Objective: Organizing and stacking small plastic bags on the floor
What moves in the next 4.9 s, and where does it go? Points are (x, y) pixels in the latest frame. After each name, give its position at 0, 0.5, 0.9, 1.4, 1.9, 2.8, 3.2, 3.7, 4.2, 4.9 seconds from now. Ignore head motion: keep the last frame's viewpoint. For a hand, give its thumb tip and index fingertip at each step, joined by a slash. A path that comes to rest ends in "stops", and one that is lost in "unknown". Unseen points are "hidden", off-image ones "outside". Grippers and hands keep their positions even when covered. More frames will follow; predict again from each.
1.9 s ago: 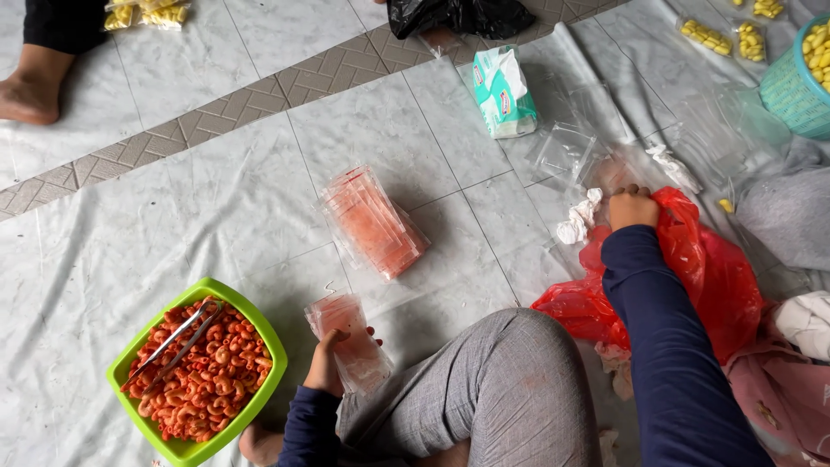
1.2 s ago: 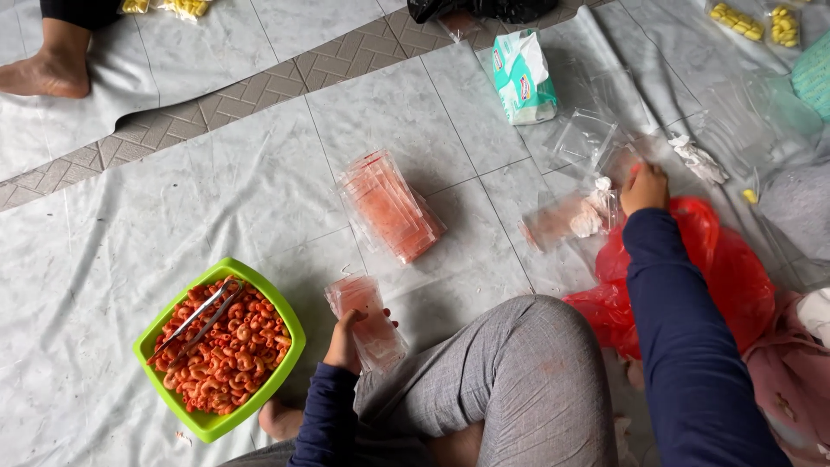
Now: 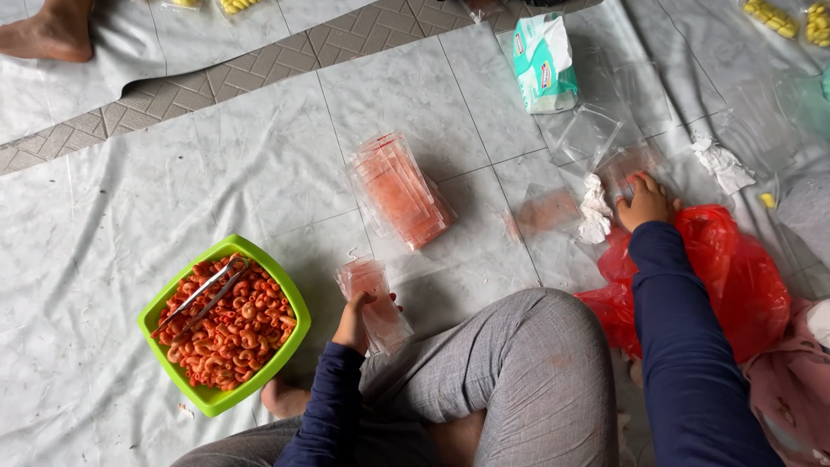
small bunch of orange-tinted plastic bags: (375, 306) (374, 307) (377, 298) (377, 294) (375, 291) (392, 307) (360, 319) (331, 324) (350, 328) (349, 360)
small clear orange-stained plastic bag: (632, 169) (571, 200) (527, 255) (519, 251) (532, 187) (465, 264) (462, 219) (437, 270) (422, 284) hidden
small clear orange-stained plastic bag: (543, 213) (523, 226) (469, 270) (469, 270) (469, 270) (452, 280) hidden hidden hidden hidden
crumpled white tissue: (595, 209) (580, 250) (562, 279) hidden hidden hidden hidden hidden hidden hidden
left hand: (375, 298)/(382, 296) (387, 293)/(382, 285) (371, 287)/(381, 282) (372, 276)/(383, 274) (371, 273)/(378, 274) (386, 290)/(396, 287) (350, 301)/(376, 293) (315, 308)/(321, 296) (340, 310)/(353, 296) (332, 340)/(361, 322)
right hand: (620, 200)/(630, 179) (588, 203)/(595, 185) (532, 240)/(534, 210) (531, 247)/(523, 218) (526, 185)/(530, 188) (439, 276)/(473, 235) (478, 213)/(488, 190) (447, 252)/(448, 245) (432, 274)/(434, 262) (383, 425)/(357, 314)

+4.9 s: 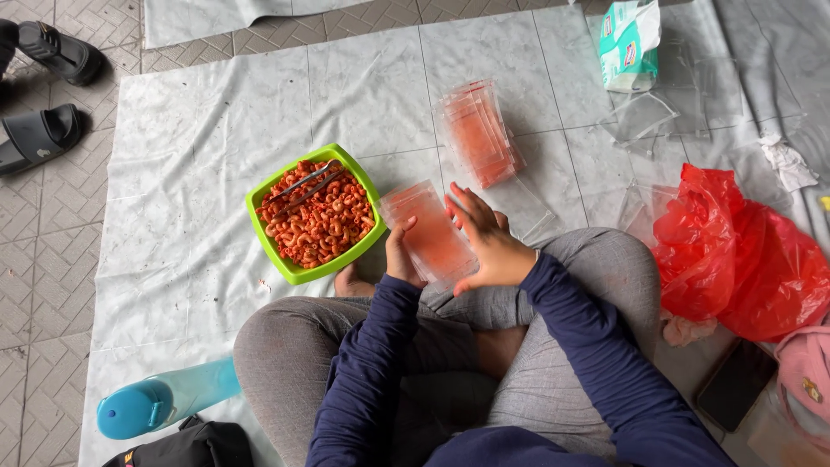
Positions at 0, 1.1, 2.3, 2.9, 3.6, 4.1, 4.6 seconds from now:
small bunch of orange-tinted plastic bags: (431, 236) (465, 273) (457, 211) (453, 213) (481, 123) (485, 126) (496, 130)
left hand: (423, 212)/(443, 211) (474, 263)/(480, 248) (454, 222)/(449, 199) (447, 221)/(424, 205) (454, 255)/(451, 238) (444, 253)/(442, 233) (442, 252)/(441, 233)
right hand: (448, 295)/(445, 198) (479, 256)/(465, 235) (462, 215)/(464, 182) (457, 222)/(459, 189) (499, 122)/(509, 105) (511, 119)/(526, 107) (507, 136)/(531, 121)

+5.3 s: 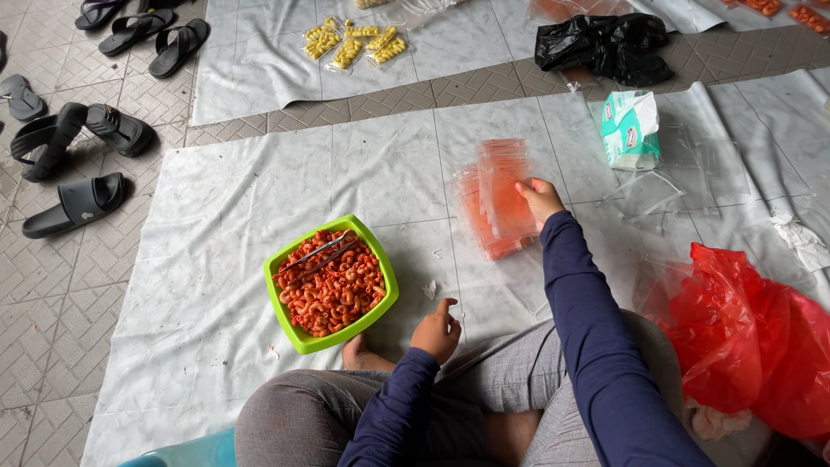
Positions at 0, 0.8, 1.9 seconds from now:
small bunch of orange-tinted plastic bags: (506, 189) (490, 204) (489, 200)
left hand: (456, 325)/(455, 305) (469, 238)/(444, 235) (482, 213)/(455, 213)
right hand: (517, 184)/(516, 183) (508, 199)/(524, 193) (509, 192)/(523, 178)

